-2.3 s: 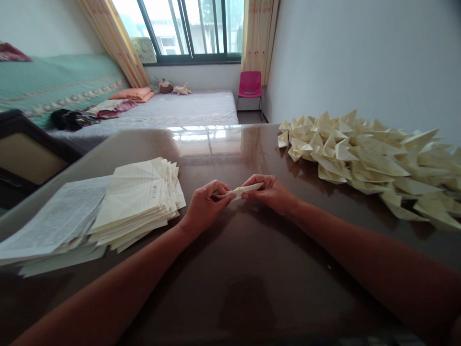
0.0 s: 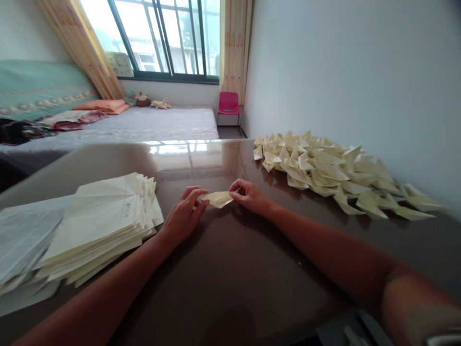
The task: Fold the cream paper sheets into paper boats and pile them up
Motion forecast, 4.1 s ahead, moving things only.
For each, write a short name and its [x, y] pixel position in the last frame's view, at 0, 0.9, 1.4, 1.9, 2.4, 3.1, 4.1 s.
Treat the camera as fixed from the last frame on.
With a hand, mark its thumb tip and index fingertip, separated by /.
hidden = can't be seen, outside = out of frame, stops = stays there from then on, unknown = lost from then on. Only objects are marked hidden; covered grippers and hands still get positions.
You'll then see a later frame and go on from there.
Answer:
cream paper boat: [218, 199] [312, 133] hidden hidden hidden hidden hidden
creased cream paper sheet: [97, 211] [97, 211] [97, 211] [97, 211] [97, 211] [107, 216] [214, 219]
left hand: [207, 202]/[208, 195] [207, 205]/[211, 201] [207, 207]/[211, 205] [210, 214]/[215, 211] [103, 247]/[115, 205] [86, 251]/[95, 225] [210, 247]/[209, 245]
right hand: [230, 195]/[232, 194] [325, 133]/[325, 132] [308, 145]/[301, 142] [226, 203]/[218, 205] [228, 206]/[221, 208] [228, 207]/[221, 209] [243, 214]/[223, 209]

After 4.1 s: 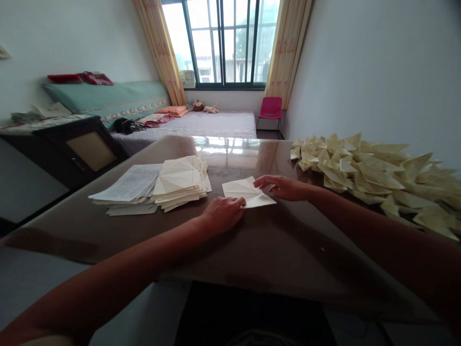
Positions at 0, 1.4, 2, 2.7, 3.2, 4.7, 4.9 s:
creased cream paper sheet: [248, 193] [242, 189] [240, 187] [246, 186] [249, 194] [247, 190] [247, 190]
left hand: [243, 210]/[242, 210] [234, 194]/[239, 189] [246, 206]/[250, 198] [236, 197]/[240, 193] [238, 203]/[246, 204] [243, 211]/[247, 197] [242, 211]/[247, 196]
right hand: [272, 195]/[256, 188] [256, 186]/[252, 186] [254, 191]/[248, 189] [261, 192]/[255, 188] [260, 204]/[255, 204] [253, 188]/[252, 181] [253, 187]/[252, 181]

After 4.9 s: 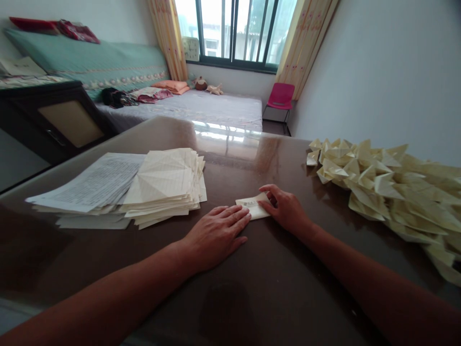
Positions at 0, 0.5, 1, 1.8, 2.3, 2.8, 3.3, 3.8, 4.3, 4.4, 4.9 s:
left hand: [247, 240]/[254, 217] [247, 238]/[254, 221] [240, 227]/[250, 217] [245, 232]/[250, 221] [241, 224]/[240, 224] [240, 221]/[239, 220] [244, 221]/[243, 219] [248, 222]/[245, 219] [246, 229]/[250, 220] [246, 231]/[251, 221] [246, 234]/[249, 224]
right hand: [261, 202]/[261, 192] [261, 201]/[260, 191] [262, 200]/[260, 191] [252, 237]/[245, 208] [260, 257]/[256, 209] [261, 254]/[255, 210] stops

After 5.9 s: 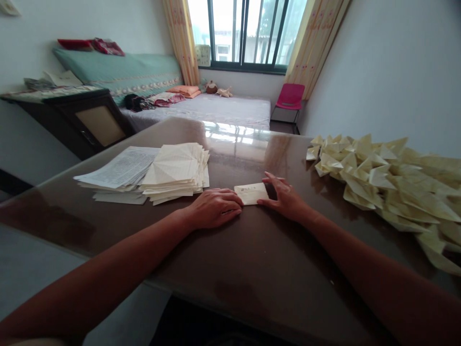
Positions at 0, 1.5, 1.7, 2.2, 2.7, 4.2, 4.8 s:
creased cream paper sheet: [251, 194] [268, 216] [267, 214] [266, 218] [262, 215] [253, 195] [252, 195]
left hand: [241, 212]/[243, 213] [247, 216]/[253, 214] [246, 211]/[255, 206] [249, 219]/[256, 213] [247, 215]/[254, 204] [239, 213]/[249, 213] [239, 213]/[248, 213]
right hand: [259, 199]/[263, 173] [266, 190]/[263, 183] [268, 188]/[264, 181] [259, 210]/[249, 206] [274, 233]/[254, 202] [262, 207]/[270, 214] [260, 201]/[268, 205]

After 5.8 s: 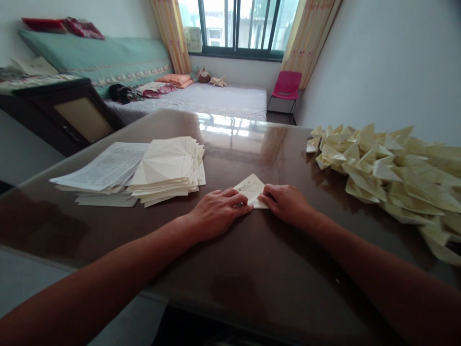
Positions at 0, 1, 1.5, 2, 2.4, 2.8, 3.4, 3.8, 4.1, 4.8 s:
creased cream paper sheet: [253, 192] [256, 192] [255, 192] [252, 187] [248, 200] [245, 205] stops
left hand: [242, 215]/[254, 209] [243, 216]/[255, 210] [242, 216]/[255, 208] [242, 211]/[250, 200] [240, 217]/[246, 213] [247, 231]/[249, 227] [243, 210]/[230, 219] [243, 210]/[232, 218] [241, 210]/[232, 217] [241, 209]/[228, 215]
right hand: [261, 196]/[267, 201] [270, 217]/[262, 212] [276, 213]/[270, 212] [271, 199]/[267, 199] [264, 197]/[260, 198] [259, 209]/[254, 208] [259, 215]/[251, 214] [260, 225]/[251, 213] [259, 221]/[251, 213] [259, 222]/[251, 218]

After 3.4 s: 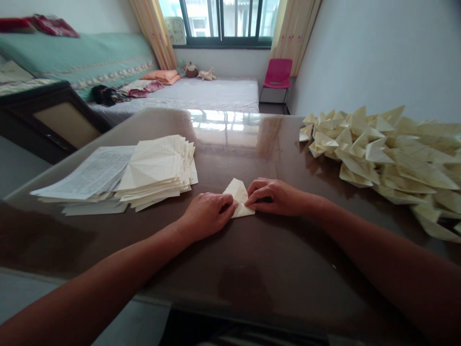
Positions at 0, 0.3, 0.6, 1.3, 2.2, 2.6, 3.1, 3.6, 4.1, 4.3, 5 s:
left hand: [237, 205]/[224, 216] [237, 206]/[226, 215] [235, 206]/[226, 214] [235, 205]/[223, 212] [246, 226]/[250, 194] [245, 232]/[250, 197] [245, 232]/[250, 198] [245, 232]/[250, 199] [244, 233]/[248, 199] [243, 234]/[246, 196] [238, 202]/[245, 189]
right hand: [253, 209]/[245, 209] [255, 219]/[245, 208] [253, 216]/[245, 208] [254, 216]/[245, 214] [253, 216]/[247, 214] [253, 216]/[246, 214] [252, 212]/[246, 206] [260, 217]/[252, 219] [256, 215]/[253, 217] [254, 212]/[249, 212] [246, 215]/[244, 212]

